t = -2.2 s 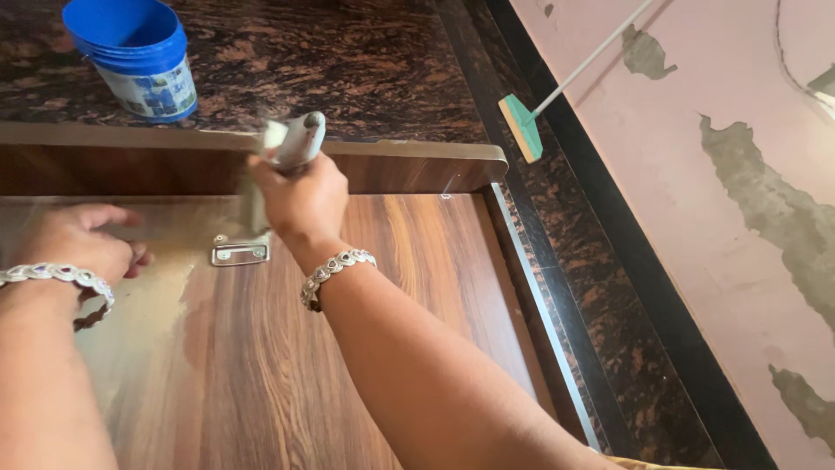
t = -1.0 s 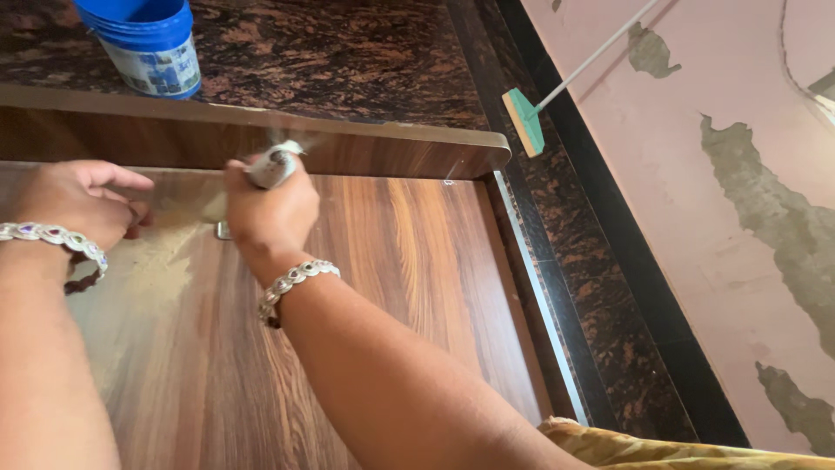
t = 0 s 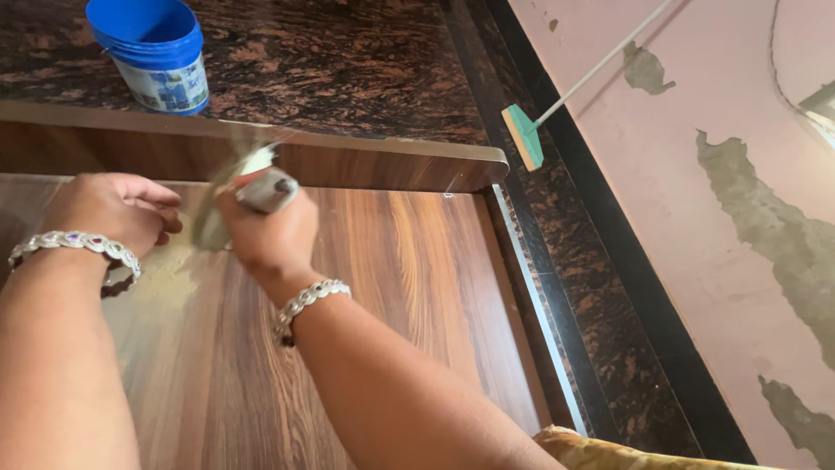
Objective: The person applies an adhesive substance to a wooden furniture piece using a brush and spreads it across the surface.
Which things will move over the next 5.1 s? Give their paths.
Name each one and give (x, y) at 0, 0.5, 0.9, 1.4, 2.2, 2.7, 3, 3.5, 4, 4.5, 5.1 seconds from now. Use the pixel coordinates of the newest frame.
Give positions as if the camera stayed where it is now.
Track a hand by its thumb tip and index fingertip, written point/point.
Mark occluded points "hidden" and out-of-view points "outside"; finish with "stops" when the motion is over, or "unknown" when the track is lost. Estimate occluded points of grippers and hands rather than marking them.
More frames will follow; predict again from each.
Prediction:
wide paintbrush with grey-white handle: (248, 191) (234, 204) (276, 206) (240, 179) (174, 166) (193, 154) (129, 171) (108, 39) (129, 79) (114, 90) (54, 360)
left hand: (155, 226)/(176, 207) (157, 211)/(163, 195) (185, 184)/(180, 173) (139, 207)/(147, 193) (24, 213)/(45, 206) (28, 214)/(41, 204) (27, 219)/(40, 212) (7, 221)/(31, 203) (7, 223)/(36, 210) outside/(14, 210) outside
right hand: (222, 194)/(236, 190) (208, 214)/(223, 204) (261, 215)/(273, 204) (223, 196)/(234, 183) (161, 178)/(172, 170) (206, 184)/(223, 167) (132, 190)/(128, 166) (100, 55)/(117, 40) (99, 77)/(96, 57) (108, 109)/(94, 85) (44, 373)/(7, 356)

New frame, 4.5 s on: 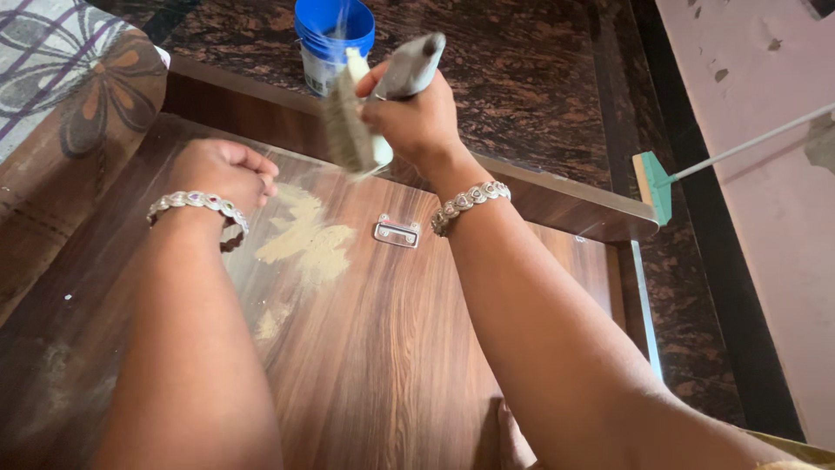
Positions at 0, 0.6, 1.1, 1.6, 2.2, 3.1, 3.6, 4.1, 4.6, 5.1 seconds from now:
wide paintbrush with grey-white handle: (374, 102) (285, 306) (278, 225) (212, 333) (228, 188) (238, 192) (71, 294) (248, 167) (60, 279) (114, 197)
left hand: (257, 183)/(271, 177) (220, 133)/(231, 125) (206, 173)/(229, 160) (140, 131)/(154, 106) (150, 132)/(170, 124) (225, 107)/(235, 105) (243, 129)/(255, 127) (216, 146)/(222, 141) (213, 126)/(221, 119) (221, 135)/(227, 126)
right hand: (365, 116)/(362, 96) (279, 315)/(258, 294) (267, 239)/(253, 219) (189, 345)/(173, 328) (220, 189)/(223, 170) (168, 219)/(179, 205) (51, 334)/(57, 318) (203, 160)/(218, 168) (121, 243)/(140, 251) (212, 149)/(198, 155)

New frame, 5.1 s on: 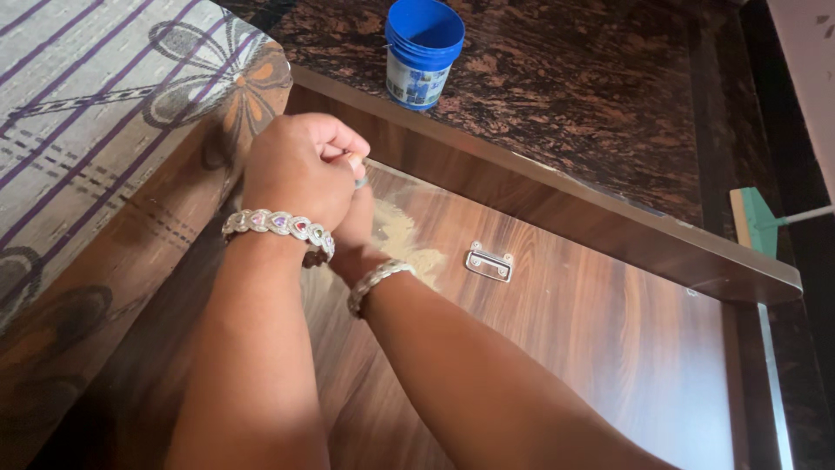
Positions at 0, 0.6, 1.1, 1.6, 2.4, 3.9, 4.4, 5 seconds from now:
wide paintbrush with grey-white handle: (233, 210) (288, 129) (305, 118) (382, 71) (291, 155) (376, 123) (386, 140) (425, 141)
left hand: (353, 162)/(359, 153) (374, 166)/(380, 160) (412, 128)/(426, 124) (416, 123)/(425, 109) (412, 133)/(433, 130) (323, 115)/(342, 108) (308, 82)/(326, 73) (325, 87)/(343, 81)
right hand: (326, 168)/(310, 170) (325, 141)/(306, 141) (408, 126)/(400, 114) (402, 71)/(387, 78) (374, 130)/(333, 123) (375, 104)/(388, 90) (372, 132)/(391, 127) (416, 128)/(432, 128)

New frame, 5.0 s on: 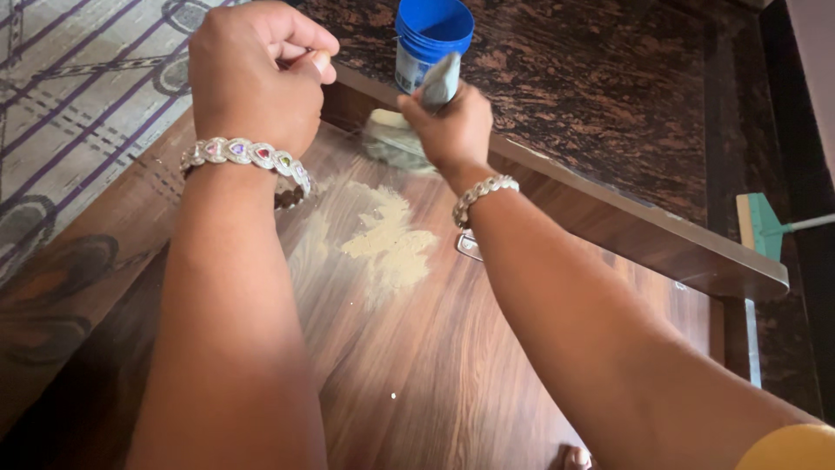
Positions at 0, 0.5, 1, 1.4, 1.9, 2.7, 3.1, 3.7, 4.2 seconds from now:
wide paintbrush with grey-white handle: (412, 117) (450, 127) (455, 150) (437, 181) (392, 158) (330, 130) (359, 182) (352, 134) (314, 175)
left hand: (308, 55)/(325, 49) (342, 70)/(358, 60) (359, 99)/(368, 97) (347, 92)/(355, 91) (311, 96)/(326, 95) (272, 96)/(286, 87) (294, 87)/(304, 86) (267, 88)/(282, 85) (232, 82)/(243, 77)
right hand: (403, 104)/(419, 106) (441, 106)/(462, 109) (443, 110)/(463, 119) (418, 184)/(432, 177) (367, 168)/(376, 146) (312, 147)/(313, 119) (343, 192)/(339, 179) (375, 108)/(378, 100) (332, 158)/(330, 149)

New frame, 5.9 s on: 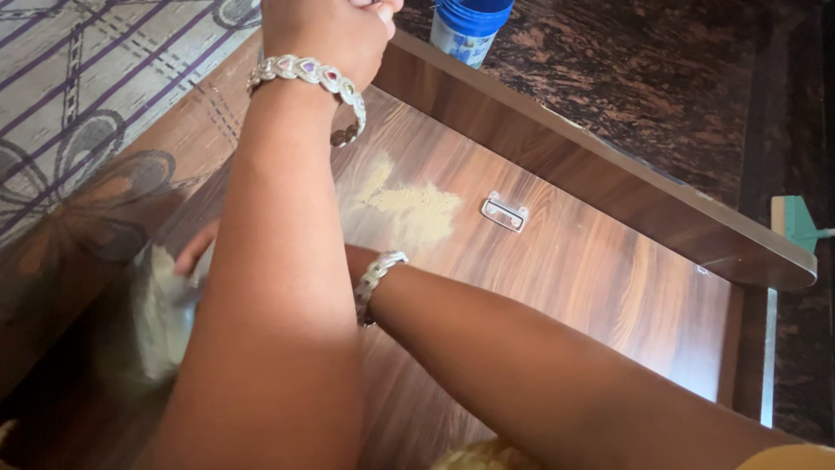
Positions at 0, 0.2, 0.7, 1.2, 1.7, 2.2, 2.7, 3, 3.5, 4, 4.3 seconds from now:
wide paintbrush with grey-white handle: (176, 300) (199, 271) (245, 185) (252, 226) (210, 230) (194, 227) (320, 155) (408, 68) hidden hidden hidden
left hand: outside (389, 12)/(397, 7) (409, 0)/outside (407, 82)/(416, 82) outside (372, 51)/(379, 43) (366, 54)/(379, 49) (405, 42)/(415, 35) (485, 39)/(500, 40) (489, 24)/(501, 19) (482, 23)/(498, 18)
right hand: (235, 277)/(206, 263) (245, 241)/(223, 222) (320, 160)/(310, 127) (306, 201)/(300, 172) (301, 173)/(292, 147) (230, 199)/(233, 178) (288, 152)/(309, 142) (380, 68)/(399, 71) unknown

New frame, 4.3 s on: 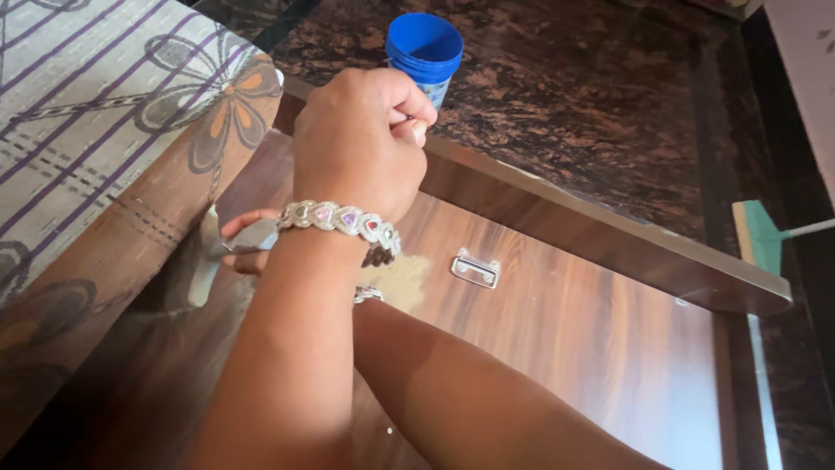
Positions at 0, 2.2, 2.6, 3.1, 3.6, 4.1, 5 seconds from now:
wide paintbrush with grey-white handle: hidden (331, 204) (393, 219) (327, 275) (365, 234) (403, 249) (421, 273)
left hand: (412, 123)/(426, 118) (270, 134)/(278, 156) (262, 129)/(278, 155) (260, 130)/(267, 152) (274, 135)/(279, 155) (294, 132)/(302, 155) (342, 185)/(351, 182)

